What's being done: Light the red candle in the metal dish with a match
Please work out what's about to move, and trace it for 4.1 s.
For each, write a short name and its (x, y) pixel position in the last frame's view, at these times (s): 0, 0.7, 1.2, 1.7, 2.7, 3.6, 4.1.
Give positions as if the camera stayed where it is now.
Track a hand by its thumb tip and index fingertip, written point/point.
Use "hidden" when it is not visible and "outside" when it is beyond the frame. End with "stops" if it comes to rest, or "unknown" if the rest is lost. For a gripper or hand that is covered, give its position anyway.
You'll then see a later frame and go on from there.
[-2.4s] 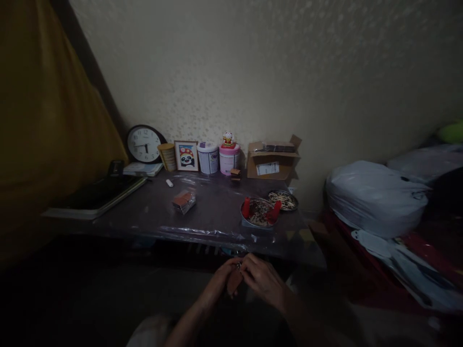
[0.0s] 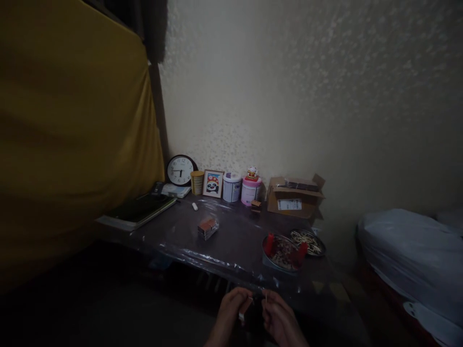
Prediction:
small reddish-brown matchbox: (245, 308) (252, 302) (245, 304) (248, 309) (252, 310) (215, 312) (215, 313)
wooden matchstick: (265, 296) (275, 289) (277, 296) (278, 296) (287, 294) (297, 262) (291, 258)
left hand: (247, 291)/(251, 298) (251, 297)/(253, 287) (244, 296)/(250, 294) (248, 308)/(250, 298) (251, 310)/(255, 298) (216, 311)/(218, 305) (214, 310)/(218, 304)
right hand: (266, 302)/(263, 295) (277, 292)/(276, 291) (283, 295)/(281, 295) (284, 301)/(281, 300) (295, 298)/(289, 295) (306, 270)/(303, 270) (297, 263)/(296, 261)

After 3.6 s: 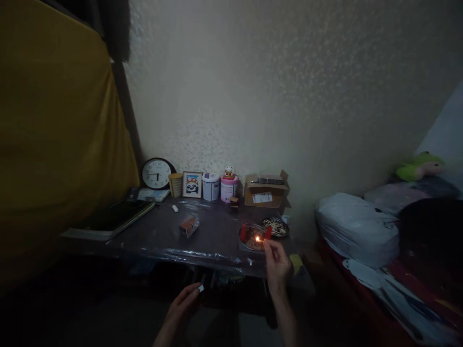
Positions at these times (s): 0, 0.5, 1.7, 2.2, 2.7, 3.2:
wooden matchstick: (261, 240) (257, 238) (249, 224) stops
right hand: (267, 244)/(266, 245) (262, 241)/(261, 240) (254, 224)/(254, 226) stops

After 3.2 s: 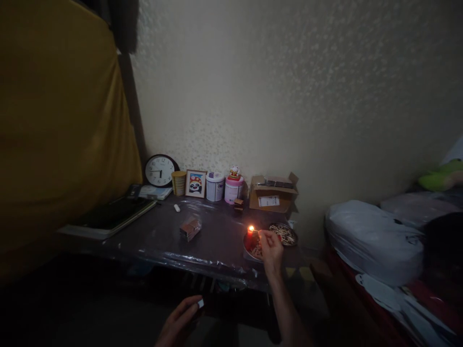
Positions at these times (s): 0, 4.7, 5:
small reddish-brown matchbox: (198, 307) (215, 321) (221, 316)
right hand: (261, 233)/(261, 234) (223, 305)/(221, 312) (227, 300)/(225, 308)

